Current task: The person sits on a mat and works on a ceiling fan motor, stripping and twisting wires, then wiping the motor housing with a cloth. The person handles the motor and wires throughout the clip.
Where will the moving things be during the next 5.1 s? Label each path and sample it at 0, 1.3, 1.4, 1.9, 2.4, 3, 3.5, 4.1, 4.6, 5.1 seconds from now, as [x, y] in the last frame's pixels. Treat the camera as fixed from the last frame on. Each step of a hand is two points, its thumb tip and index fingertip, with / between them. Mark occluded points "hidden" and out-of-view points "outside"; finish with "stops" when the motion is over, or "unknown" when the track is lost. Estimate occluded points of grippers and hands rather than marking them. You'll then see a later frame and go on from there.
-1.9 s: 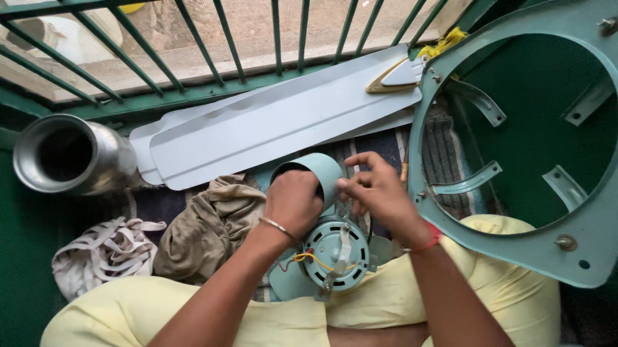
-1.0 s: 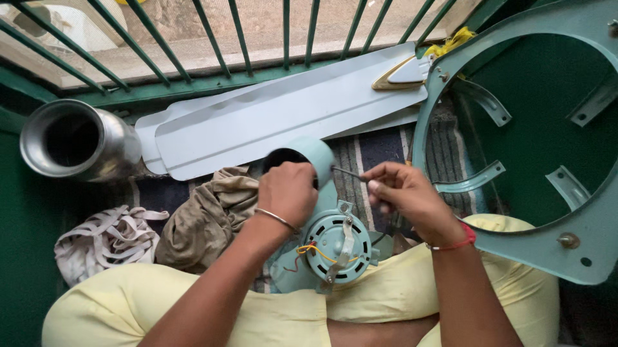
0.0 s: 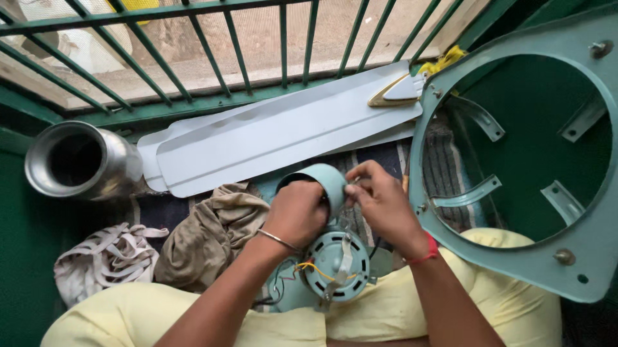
teal cylindrical motor cover: [317, 185] [318, 184] [309, 185] [309, 185] [310, 185] [312, 186] [315, 189] [312, 187] [295, 191] [307, 184]
black power cable: [277, 289] [270, 324] [270, 322] [227, 238] [208, 240] [194, 232] [191, 228] [187, 210] [154, 231] [169, 202]
left hand: [321, 203]/[321, 200] [313, 204]/[313, 203] [306, 198]/[308, 197] [311, 201]/[313, 200] [311, 205]/[313, 204] [315, 205]/[314, 204] [314, 210]/[316, 208] [318, 215]/[317, 215] [314, 218]/[311, 216] [326, 192]/[324, 187]
right hand: [349, 186]/[348, 177] [353, 198]/[354, 199] [373, 201]/[370, 196] [350, 192]/[349, 193] [357, 196]/[350, 192] [353, 196]/[348, 194] [372, 204]/[366, 201] [346, 202]/[347, 205] [325, 222]/[315, 186] [326, 223]/[333, 180]

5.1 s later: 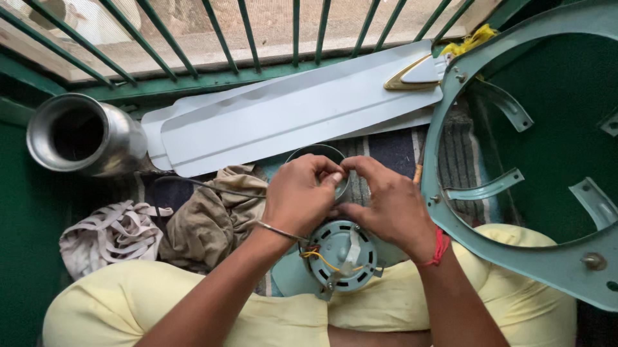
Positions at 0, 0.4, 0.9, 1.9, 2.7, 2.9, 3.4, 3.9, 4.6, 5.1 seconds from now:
teal cylindrical motor cover: [319, 168] [311, 159] [356, 176] [378, 156] stops
black power cable: [169, 178] [162, 170] [174, 165] [187, 129] stops
teal fan motor with blades and wires: [341, 255] [341, 255] [341, 255] [341, 255] [343, 241] [343, 244] [345, 248] [342, 254] stops
left hand: [337, 177]/[336, 172] [317, 197]/[336, 168] [293, 159]/[313, 148] [282, 219]/[274, 223] [329, 250]/[328, 236] [329, 230]/[327, 226] [336, 226]/[334, 228] [307, 199]/[305, 215] [262, 200]/[262, 198] [280, 198]/[281, 181]
right hand: [335, 210]/[346, 165] [361, 171]/[363, 137] [374, 180]/[373, 150] [363, 204]/[356, 185] [370, 266]/[363, 257] [368, 246]/[364, 252] [375, 254]/[372, 257] [389, 219]/[382, 228] [389, 202]/[381, 203] [383, 206]/[375, 207]

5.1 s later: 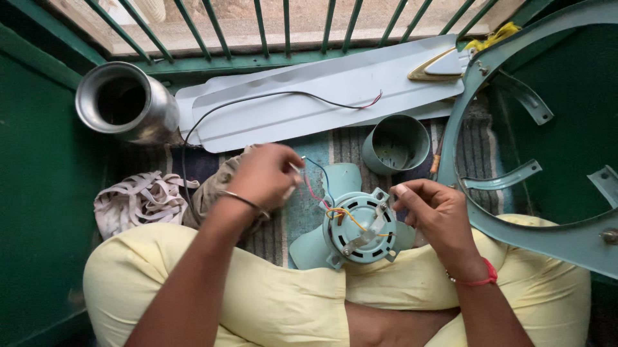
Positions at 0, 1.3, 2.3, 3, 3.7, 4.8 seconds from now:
teal fan motor with blades and wires: [361, 227] [361, 227] [364, 246] [358, 232] [361, 217] [361, 219]
left hand: [302, 180]/[302, 165] [323, 145]/[316, 146] [344, 126]/[335, 130] [344, 163]/[346, 166] [352, 164]/[352, 165] [336, 152]/[342, 152]
right hand: [401, 190]/[392, 192] [337, 163]/[342, 175] [339, 146]/[345, 152] [357, 159]/[350, 161] [369, 168]/[364, 169] [368, 180]/[365, 184]

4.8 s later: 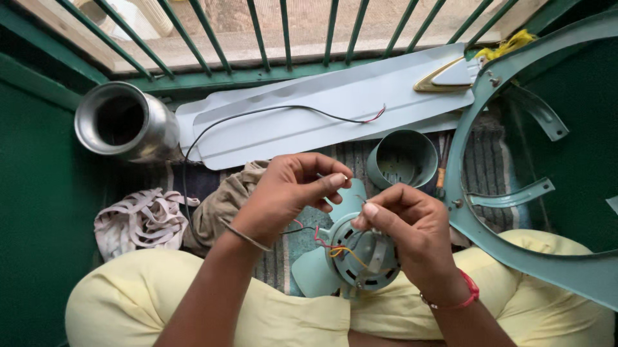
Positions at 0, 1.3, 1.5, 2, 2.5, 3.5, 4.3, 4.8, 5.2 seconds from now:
left hand: [338, 179]/[344, 177] [348, 184]/[353, 191] [348, 184]/[354, 192] [345, 179]/[346, 191] [380, 199]/[385, 191] [370, 192]/[371, 190] [356, 190]/[356, 190] [361, 198]/[358, 194] [332, 186]/[329, 188]
right hand: [373, 208]/[370, 212] [374, 202]/[375, 185] [373, 200]/[369, 188] [393, 189]/[388, 191] [394, 174]/[385, 171] [386, 185]/[381, 178] [372, 190]/[372, 179] [374, 194]/[376, 190] [369, 188]/[369, 184]

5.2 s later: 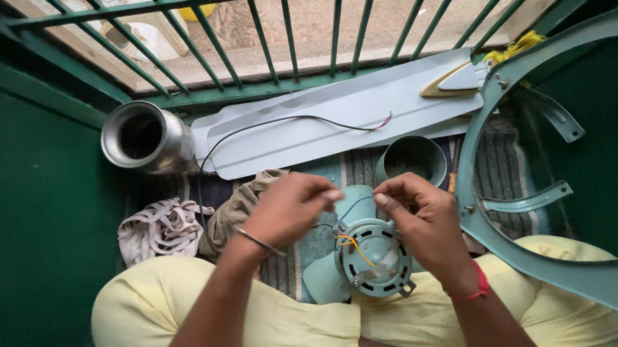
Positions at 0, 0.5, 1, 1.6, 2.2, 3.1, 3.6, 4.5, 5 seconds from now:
left hand: [340, 196]/[337, 198] [341, 213]/[308, 225] [316, 175]/[312, 182] [350, 179]/[352, 192] [333, 169]/[331, 175] [342, 193]/[351, 179] [350, 203]/[355, 180] [355, 192]/[351, 182] [357, 196]/[343, 194]
right hand: [377, 197]/[377, 194] [403, 193]/[396, 190] [397, 192]/[388, 189] [369, 201]/[363, 184] [356, 201]/[355, 206] [363, 199]/[355, 195] [358, 203]/[355, 201] [361, 202]/[352, 195] [358, 202]/[354, 195]

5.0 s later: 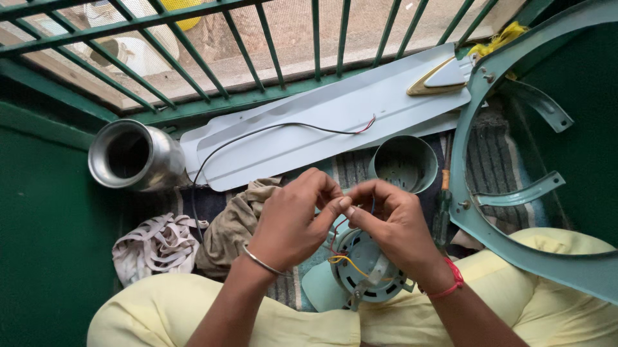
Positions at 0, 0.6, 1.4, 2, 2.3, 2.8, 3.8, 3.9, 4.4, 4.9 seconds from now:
left hand: [346, 201]/[332, 201] [345, 198]/[334, 197] [346, 196]/[332, 210] [328, 190]/[329, 196] [341, 212]/[342, 205] [280, 171]/[285, 166] [339, 191]/[335, 194] [329, 177]/[328, 182] [302, 171]/[296, 173] [345, 228]/[347, 215]
right hand: [348, 208]/[344, 200] [348, 212]/[342, 205] [347, 215]/[343, 216] [347, 216]/[343, 211] [351, 212]/[351, 207] [348, 218]/[347, 218] [358, 208]/[369, 189] [357, 215]/[365, 190] [370, 228]/[360, 207] [374, 197]/[375, 197]

